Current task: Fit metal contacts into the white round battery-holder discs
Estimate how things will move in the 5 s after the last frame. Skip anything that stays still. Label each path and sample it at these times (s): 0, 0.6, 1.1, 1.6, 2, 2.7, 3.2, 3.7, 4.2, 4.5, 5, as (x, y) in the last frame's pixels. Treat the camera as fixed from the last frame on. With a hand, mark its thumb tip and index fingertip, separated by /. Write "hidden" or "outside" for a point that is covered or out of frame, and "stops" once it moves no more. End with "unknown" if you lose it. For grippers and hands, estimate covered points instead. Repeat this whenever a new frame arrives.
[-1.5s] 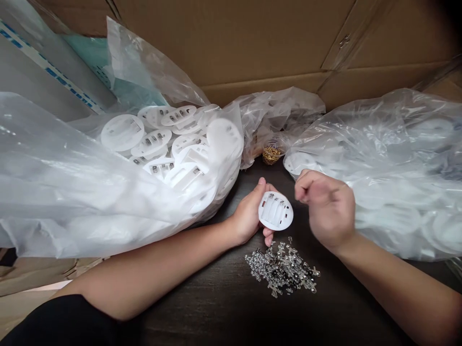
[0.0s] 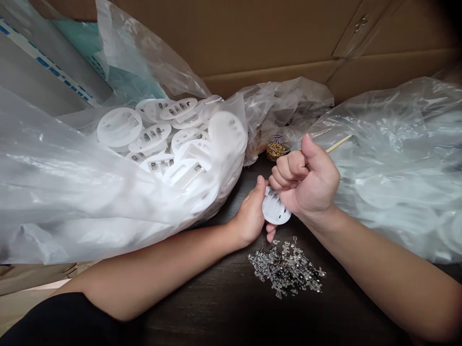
thin wooden stick: (329, 149) (322, 152) (324, 152) (329, 146) (321, 160) (330, 148) (336, 151) (330, 153) (336, 146) (339, 147) (344, 149)
left hand: (263, 175)/(281, 208) (267, 176)/(282, 209) (266, 176)/(281, 207) (265, 177)/(281, 210) (268, 178)/(282, 210) (273, 178)/(280, 210) (268, 179)/(277, 215) (273, 176)/(279, 206) (268, 173)/(279, 202) stops
right hand: (307, 128)/(309, 176) (297, 135)/(304, 179) (298, 137)/(306, 177) (319, 116)/(306, 174) (334, 117)/(316, 177) (310, 129)/(310, 177) (322, 127)/(316, 177) (307, 131)/(310, 180) (319, 124)/(312, 174) (332, 122)/(313, 176) (346, 124)/(316, 178)

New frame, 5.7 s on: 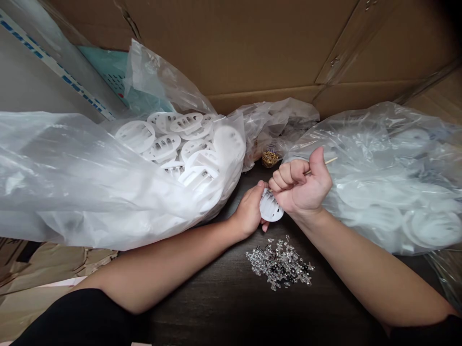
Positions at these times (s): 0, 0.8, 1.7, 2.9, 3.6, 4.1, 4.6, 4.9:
white round battery-holder disc: (271, 206) (270, 205) (270, 204) (271, 206) (272, 208) (277, 212) (288, 226) (296, 235)
thin wooden stick: (310, 172) (321, 165) (326, 171) (311, 175) (320, 170) (345, 165) (337, 264) (335, 287)
left hand: (266, 179)/(273, 204) (267, 179)/(271, 204) (268, 179)/(273, 202) (269, 180)/(272, 203) (268, 182)/(271, 203) (274, 189)/(280, 203) (294, 236)/(297, 217) (296, 238)/(301, 220)
right hand: (326, 142)/(305, 183) (313, 145)/(301, 186) (326, 149)/(302, 189) (327, 145)/(305, 187) (309, 150)/(300, 188) (336, 139)/(321, 187) (307, 230)/(302, 228) (311, 241)/(312, 249)

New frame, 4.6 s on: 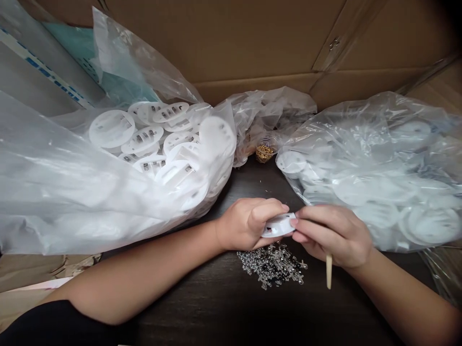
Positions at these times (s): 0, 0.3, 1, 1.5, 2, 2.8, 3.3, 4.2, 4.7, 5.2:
white round battery-holder disc: (279, 226) (286, 236) (278, 218) (280, 212) (274, 210) (282, 205) (282, 216) (261, 200) (268, 202) (274, 200)
thin wooden stick: (328, 267) (325, 292) (327, 247) (321, 192) hidden hidden (306, 197) (307, 233) (297, 245) (327, 215)
left hand: (285, 236)/(288, 216) (286, 238)/(292, 219) (291, 232)/(283, 221) (269, 188)/(270, 226) (267, 184)/(271, 219) (295, 227)/(270, 213) (295, 239)/(273, 202) (260, 179)/(273, 206) (262, 176)/(277, 192) (277, 198)/(269, 201)
right hand: (298, 230)/(293, 228) (302, 242)/(303, 251) (296, 220)/(294, 221) (285, 190)/(285, 197) (280, 197)/(274, 189) (281, 196)/(280, 194) (277, 205)/(282, 204) (276, 218)/(280, 202) (269, 221)/(266, 211) (290, 199)/(285, 193)

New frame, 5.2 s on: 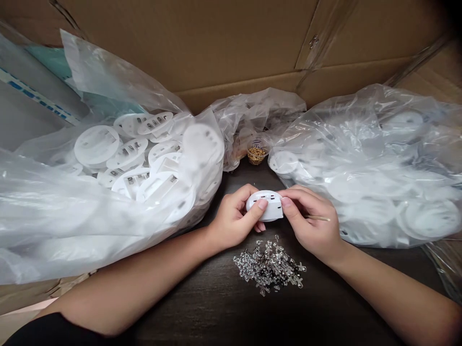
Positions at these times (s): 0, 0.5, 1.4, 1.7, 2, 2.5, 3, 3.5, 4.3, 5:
white round battery-holder disc: (265, 205) (262, 202) (265, 200) (261, 198) (256, 194) (259, 197) (258, 200) (259, 202) stops
thin wooden stick: (318, 218) (293, 223) (289, 220) (301, 224) (295, 210) (285, 201) (278, 203) (275, 201) stops
left hand: (266, 203)/(261, 206) (271, 207)/(258, 210) (274, 205)/(261, 205) (269, 204)/(259, 203) (265, 199)/(257, 194) (264, 201)/(263, 177) (266, 205)/(267, 183) (266, 209)/(268, 184) (265, 212)/(265, 184) (266, 211)/(269, 188)
right hand: (281, 203)/(275, 197) (277, 203)/(271, 193) (277, 203)/(268, 194) (277, 202)/(271, 189) (280, 210)/(284, 194) (278, 205)/(278, 186) (274, 207)/(271, 194) (274, 207)/(269, 192) (272, 205)/(268, 193) (273, 208)/(273, 197)

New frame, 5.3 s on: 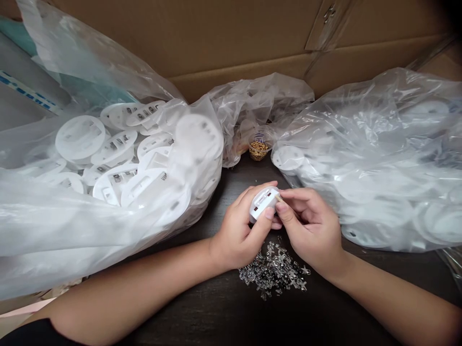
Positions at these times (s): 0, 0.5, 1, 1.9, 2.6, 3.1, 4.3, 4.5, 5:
white round battery-holder disc: (264, 203) (264, 204) (272, 196) (291, 217) (291, 217) (292, 219) (288, 232) (286, 232) (287, 224)
thin wooden stick: (280, 200) (281, 199) (285, 203) (290, 209) (291, 213) (291, 216) (311, 244) (308, 244) (293, 220)
left hand: (273, 213)/(277, 187) (273, 215)/(276, 188) (269, 202)/(264, 189) (262, 202)/(267, 201) (279, 218)/(281, 205) (282, 219)/(283, 200) (295, 234)/(279, 231) (294, 234)/(277, 231) (287, 215)/(276, 216)
right hand: (278, 206)/(277, 198) (279, 208)/(276, 203) (279, 214)/(288, 182) (277, 221)/(284, 195) (280, 218)/(287, 196) (281, 219)/(289, 198) (300, 226)/(287, 218) (297, 225)/(285, 219) (273, 237)/(291, 193)

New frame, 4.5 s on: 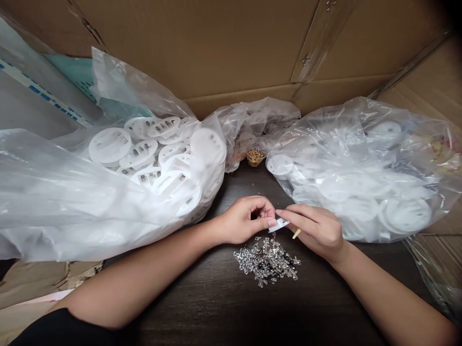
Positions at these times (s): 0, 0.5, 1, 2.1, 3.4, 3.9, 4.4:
white round battery-holder disc: (279, 224) (279, 217) (278, 210) (277, 209) (291, 231) (287, 232) (286, 218)
thin wooden stick: (297, 234) (284, 214) hidden hidden (297, 244) (300, 246) (294, 225)
left hand: (284, 224)/(271, 224) (278, 208)/(270, 212) (272, 212)/(267, 210) (272, 206)/(275, 204) (290, 234)/(290, 228) (291, 228)/(281, 230) (284, 214)/(280, 213)
right hand: (288, 219)/(278, 213) (269, 231)/(282, 191) (271, 213)/(275, 190) (269, 211)/(273, 189) (283, 229)/(294, 230) (278, 232)/(289, 231) (271, 227)/(286, 209)

